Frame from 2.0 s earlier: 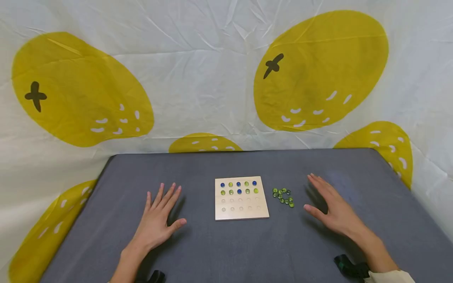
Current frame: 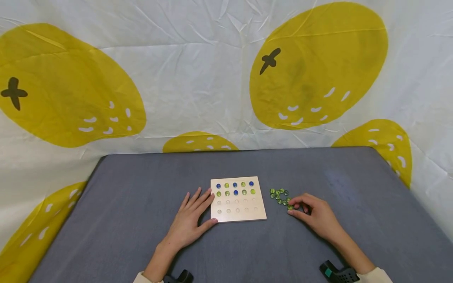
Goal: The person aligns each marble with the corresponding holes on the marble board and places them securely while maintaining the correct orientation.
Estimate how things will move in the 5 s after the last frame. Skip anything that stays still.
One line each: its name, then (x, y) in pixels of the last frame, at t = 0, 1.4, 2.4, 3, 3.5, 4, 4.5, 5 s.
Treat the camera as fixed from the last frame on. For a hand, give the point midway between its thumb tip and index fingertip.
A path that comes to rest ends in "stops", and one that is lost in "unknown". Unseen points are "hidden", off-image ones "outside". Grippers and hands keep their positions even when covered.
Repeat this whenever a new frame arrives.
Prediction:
green glass marble: (290, 207) (273, 199) (242, 197) (230, 200) (222, 201) stops
right hand: (294, 210) (278, 201) (244, 200) (233, 202) (224, 203) stops

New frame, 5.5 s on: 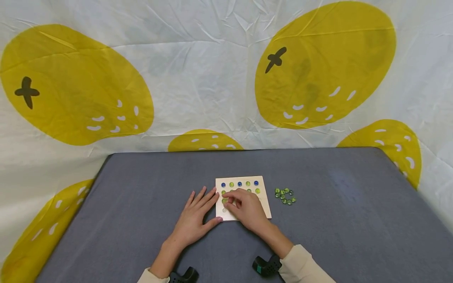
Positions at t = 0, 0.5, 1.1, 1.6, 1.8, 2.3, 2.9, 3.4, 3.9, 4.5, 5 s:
right hand: (227, 201) (233, 200) (259, 200) (283, 195) (290, 195) (298, 198) stops

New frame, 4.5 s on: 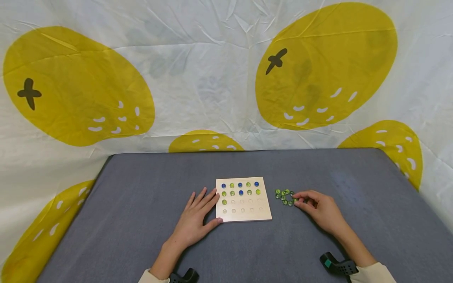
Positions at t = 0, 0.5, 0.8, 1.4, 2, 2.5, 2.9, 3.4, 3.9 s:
green glass marble: (295, 200) (295, 200) (296, 198) (285, 195) (271, 193) (259, 193) (249, 196) (241, 199) (236, 200)
right hand: (300, 202) (300, 201) (300, 200) (291, 197) (275, 195) (263, 196) (251, 198) (244, 201) (239, 202)

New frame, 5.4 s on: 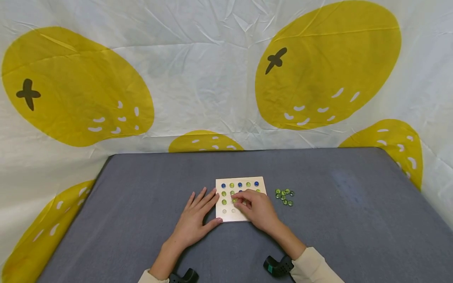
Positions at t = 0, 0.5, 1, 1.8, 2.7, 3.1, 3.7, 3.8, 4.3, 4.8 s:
right hand: (237, 202) (237, 202) (238, 202) (248, 201) (278, 196) (289, 196) (297, 202) stops

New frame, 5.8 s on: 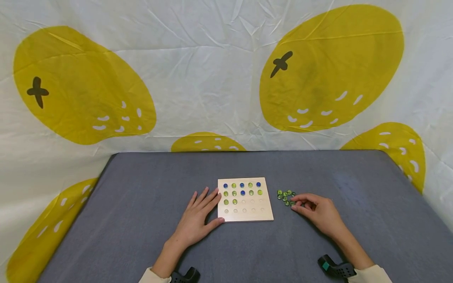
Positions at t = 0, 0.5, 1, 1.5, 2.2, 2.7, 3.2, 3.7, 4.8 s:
green glass marble: (292, 204) (293, 202) (291, 200) (280, 199) (267, 198) (258, 197) (250, 198) (245, 200) (244, 201)
right hand: (297, 205) (297, 204) (294, 201) (285, 200) (271, 200) (262, 199) (253, 201) (249, 203) (247, 202)

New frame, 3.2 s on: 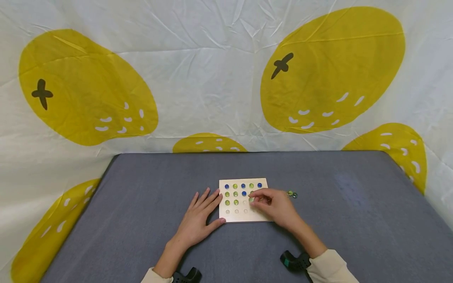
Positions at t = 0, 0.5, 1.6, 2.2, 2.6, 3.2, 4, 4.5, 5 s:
green glass marble: hidden (288, 204) (289, 210) (289, 212) (289, 215) stops
right hand: (254, 203) (250, 204) (249, 203) (249, 203) (249, 202) (273, 200) (294, 212) (292, 216) (290, 218)

